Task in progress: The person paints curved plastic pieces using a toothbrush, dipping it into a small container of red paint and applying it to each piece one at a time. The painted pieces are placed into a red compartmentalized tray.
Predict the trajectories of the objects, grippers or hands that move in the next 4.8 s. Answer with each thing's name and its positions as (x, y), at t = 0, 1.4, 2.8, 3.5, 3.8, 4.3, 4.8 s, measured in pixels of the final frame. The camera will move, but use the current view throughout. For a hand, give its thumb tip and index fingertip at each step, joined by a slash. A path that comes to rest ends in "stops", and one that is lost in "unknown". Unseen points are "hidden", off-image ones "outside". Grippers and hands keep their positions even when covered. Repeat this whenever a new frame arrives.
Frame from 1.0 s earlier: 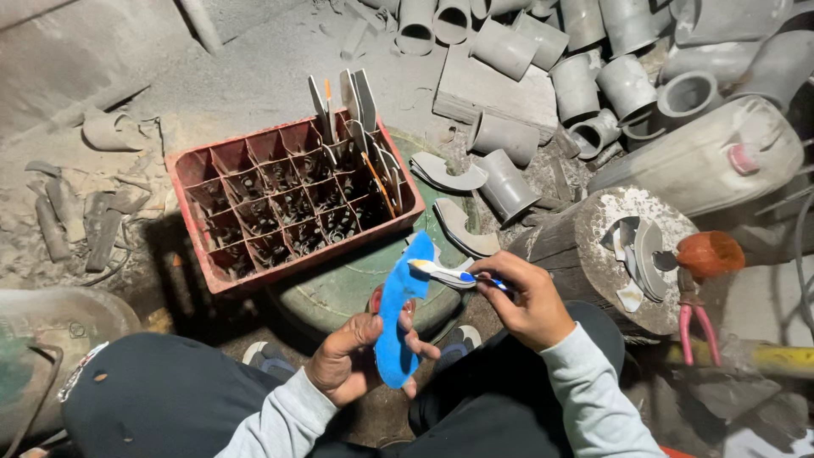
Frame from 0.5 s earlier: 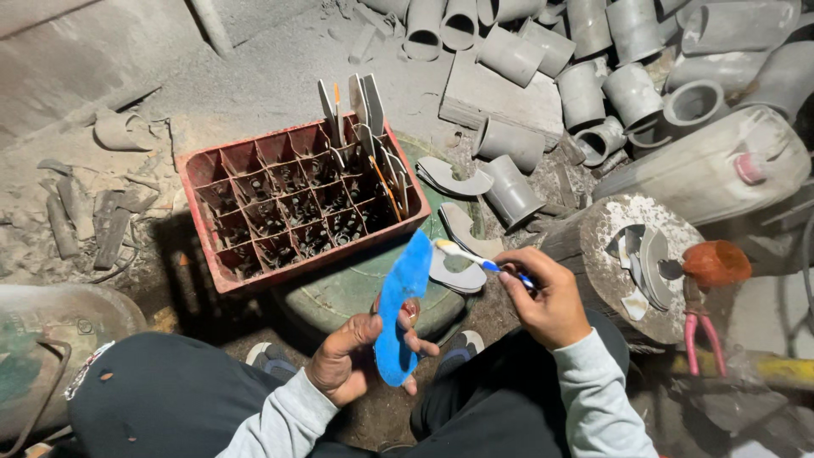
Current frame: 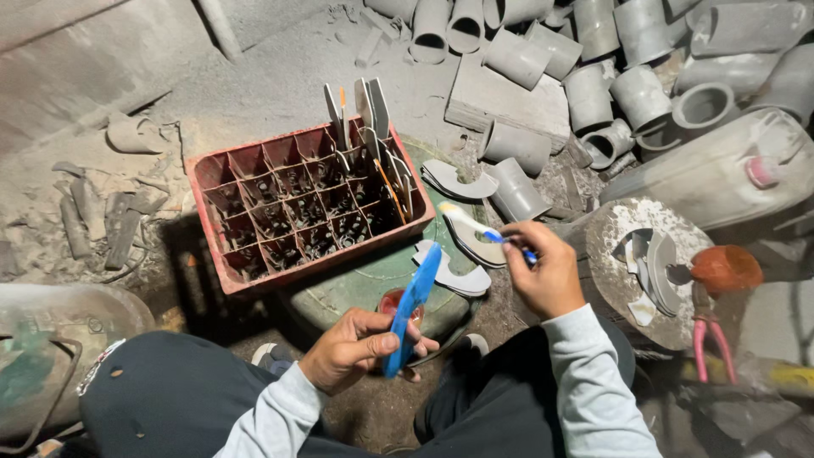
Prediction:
blue and white toothbrush: (486, 232) (407, 73) (328, 121) (497, 103) (538, 203) (549, 199) (531, 198)
blue curved plastic piece: (411, 308) (366, 141) (337, 145) (335, 154) stops
white curved plastic piece: (452, 277) (452, 277) (452, 277) (452, 277) (452, 277) (464, 287) (411, 263)
left hand: (393, 340)/(418, 338) (343, 232)/(243, 135) (298, 181)/(237, 133) (398, 264)/(400, 246) (434, 275)/(441, 268) (441, 277)/(451, 274) (397, 290)/(398, 261)
right hand: (510, 248)/(507, 236) (379, 143)/(380, 122) (352, 150)/(345, 124) (477, 142)/(462, 140) (525, 221)/(512, 219) (539, 216)/(526, 215) (535, 234)/(532, 232)

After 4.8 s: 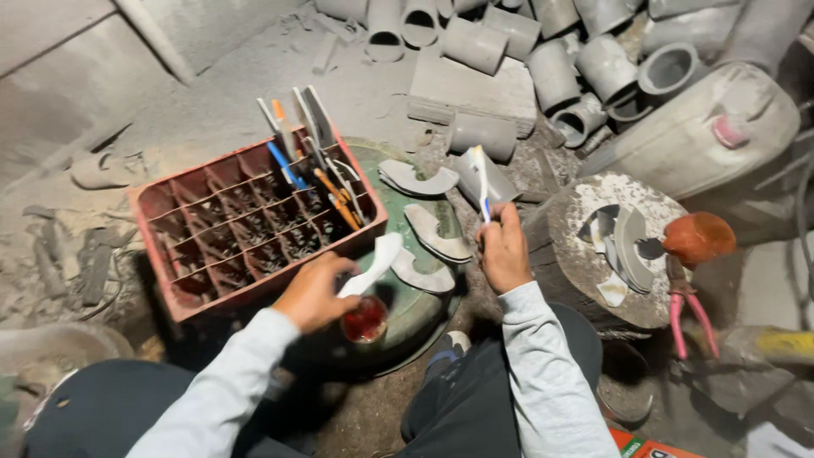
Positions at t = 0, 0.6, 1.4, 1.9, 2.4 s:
blue and white toothbrush: (483, 193) (381, 249) (408, 237) (392, 316) (394, 320)
white curved plastic piece: (374, 270) (383, 352) (346, 323) (283, 276) (295, 277)
left hand: (357, 299)/(357, 270) (352, 371)/(361, 329) (310, 350)/(333, 325) (251, 306)/(267, 284) (248, 300)/(278, 283)
right hand: (490, 229)/(488, 226) (383, 282)/(372, 296) (418, 267)/(419, 261) (420, 328)/(412, 305) (415, 335)/(414, 317)

